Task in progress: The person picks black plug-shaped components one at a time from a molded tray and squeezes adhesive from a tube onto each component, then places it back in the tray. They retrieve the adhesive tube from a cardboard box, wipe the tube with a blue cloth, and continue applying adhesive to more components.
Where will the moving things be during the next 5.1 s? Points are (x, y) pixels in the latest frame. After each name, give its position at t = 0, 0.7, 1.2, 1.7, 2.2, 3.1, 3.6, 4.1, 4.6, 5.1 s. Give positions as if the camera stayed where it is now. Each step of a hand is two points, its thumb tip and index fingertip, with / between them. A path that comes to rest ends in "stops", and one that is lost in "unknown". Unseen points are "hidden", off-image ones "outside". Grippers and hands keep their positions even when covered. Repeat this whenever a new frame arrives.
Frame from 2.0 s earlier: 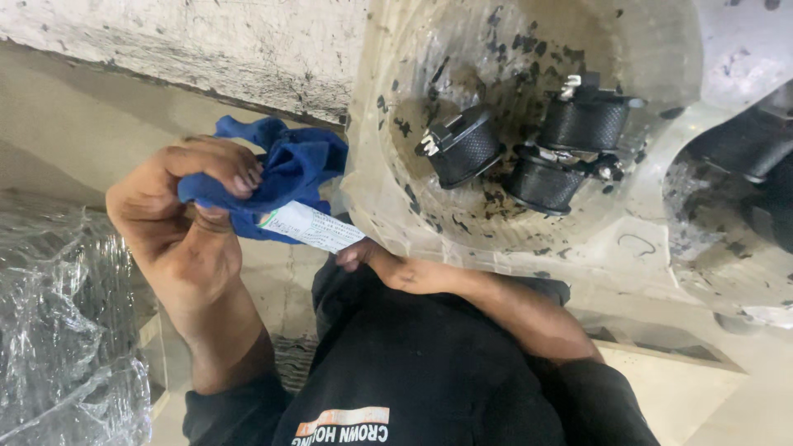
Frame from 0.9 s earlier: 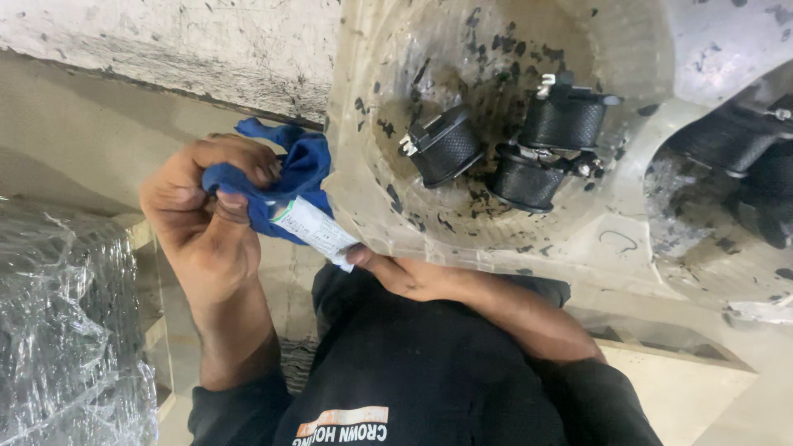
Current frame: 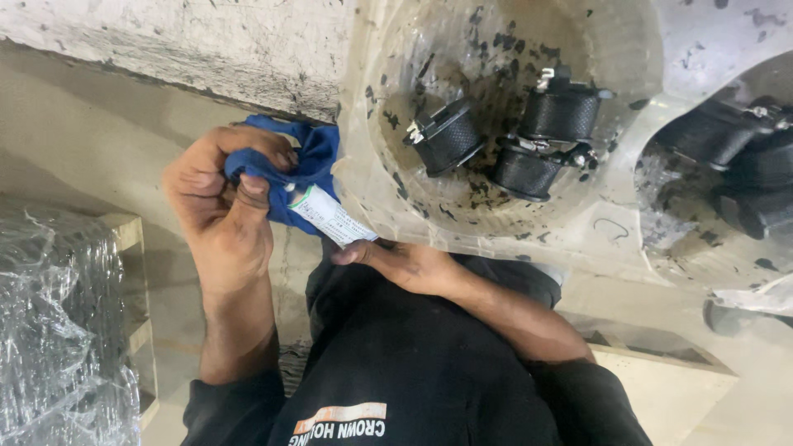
blue cloth: (291, 171) (299, 180) (300, 198) (316, 217) (308, 232) (301, 287) (323, 307) (356, 310) (360, 293) (349, 281)
white and blue adhesive tube: (331, 217) (339, 224) (343, 232) (352, 249) (338, 315) (337, 282) (346, 302) (352, 384) stops
left hand: (262, 173)/(275, 169) (261, 184)/(279, 177) (266, 212)/(282, 195) (273, 229)/(290, 208) (201, 223)/(242, 186) (203, 330)/(254, 249) (211, 361)/(258, 277) (239, 326)/(279, 254) (255, 303)/(303, 249) (245, 281)/(285, 227)
right hand: (352, 253)/(342, 240) (368, 249)/(350, 253) (369, 263)/(357, 267) (389, 274)/(372, 279) (388, 373)/(376, 394) (393, 330)/(387, 341) (417, 337)/(437, 336) (410, 399)/outside (404, 398)/outside (392, 442)/outside

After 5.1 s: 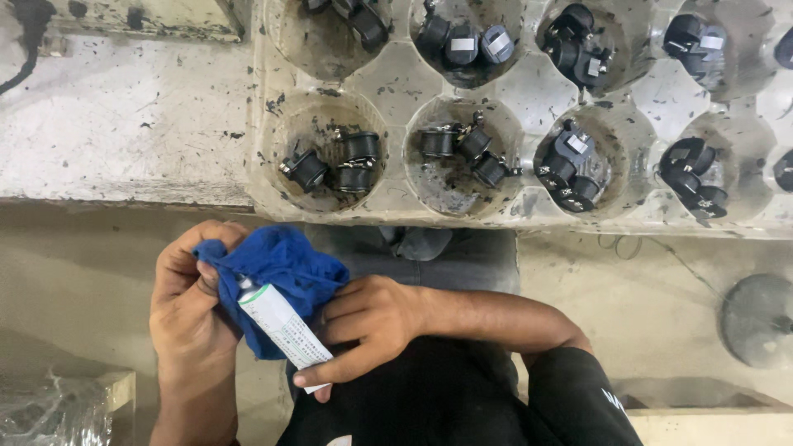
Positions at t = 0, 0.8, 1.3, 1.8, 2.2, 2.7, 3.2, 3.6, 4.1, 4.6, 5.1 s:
blue cloth: (275, 270) (242, 268) (243, 264) (249, 259) (252, 253) (250, 248) (243, 245) (230, 242) (182, 213) (137, 108) (137, 108)
white and blue adhesive tube: (283, 330) (280, 311) (288, 295) (297, 286) (303, 268) (303, 267) (306, 260) (307, 258) (325, 259) (403, 285) (442, 283)
left hand: (205, 262)/(233, 243) (191, 303)/(206, 290) (212, 302)/(211, 287) (219, 290)/(216, 274) (224, 275)/(218, 263) (220, 260)/(214, 258) (223, 249)/(191, 240) (221, 248)/(180, 247) (135, 212)/(111, 202) (246, 161)/(220, 124) (314, 177)/(306, 141)
right hand: (322, 387)/(298, 382) (309, 342)/(292, 292) (323, 299)/(306, 276) (328, 293)/(329, 273) (334, 276)/(330, 253) (345, 271)/(335, 261) (343, 273)/(335, 258) (336, 274)/(336, 252) (359, 266)/(349, 242) (431, 287)/(417, 265) (466, 286)/(452, 262)

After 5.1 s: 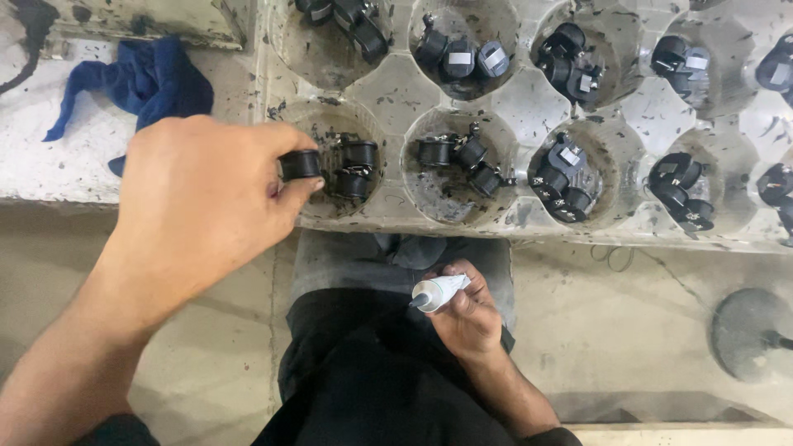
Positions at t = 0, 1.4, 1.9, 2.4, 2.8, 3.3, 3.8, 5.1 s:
white and blue adhesive tube: (439, 292) (486, 308) (475, 309) (472, 316) (476, 317) (476, 318) (481, 324) (512, 350)
black plug-shaped component: (300, 165) (361, 279) (363, 275) (363, 273) (360, 271) (369, 290) (385, 300) (368, 297)
left hand: (315, 184)/(308, 149) (370, 300)/(349, 255) (366, 298)/(349, 248) (367, 301)/(350, 247) (366, 296)/(350, 244) (379, 315)/(366, 261) (375, 327)/(383, 272) (347, 327)/(373, 272)
right hand: (462, 296)/(449, 272) (509, 325)/(534, 314) (498, 319)/(523, 319) (499, 321)/(523, 324) (500, 322)/(522, 328) (504, 330)/(530, 330) (505, 332)/(531, 337) (540, 362)/(567, 359)

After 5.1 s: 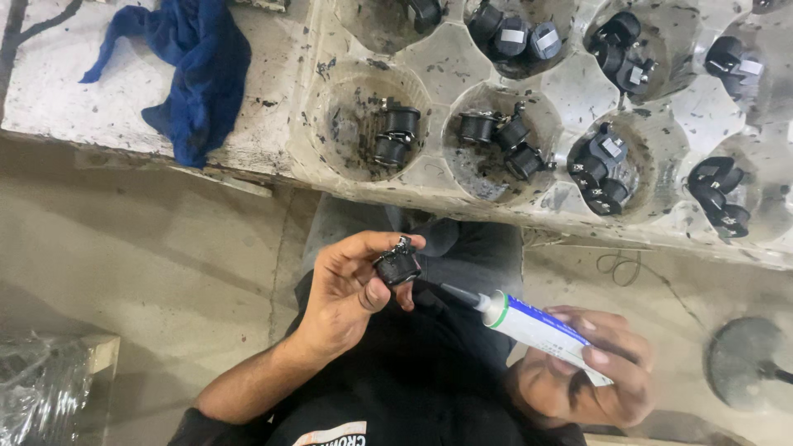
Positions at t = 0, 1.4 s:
white and blue adhesive tube: (538, 331) (604, 329)
black plug-shaped component: (396, 266) (345, 210)
left hand: (377, 290)/(404, 242) (351, 219)/(337, 174)
right hand: (568, 344)/(594, 345) (620, 348)/(661, 340)

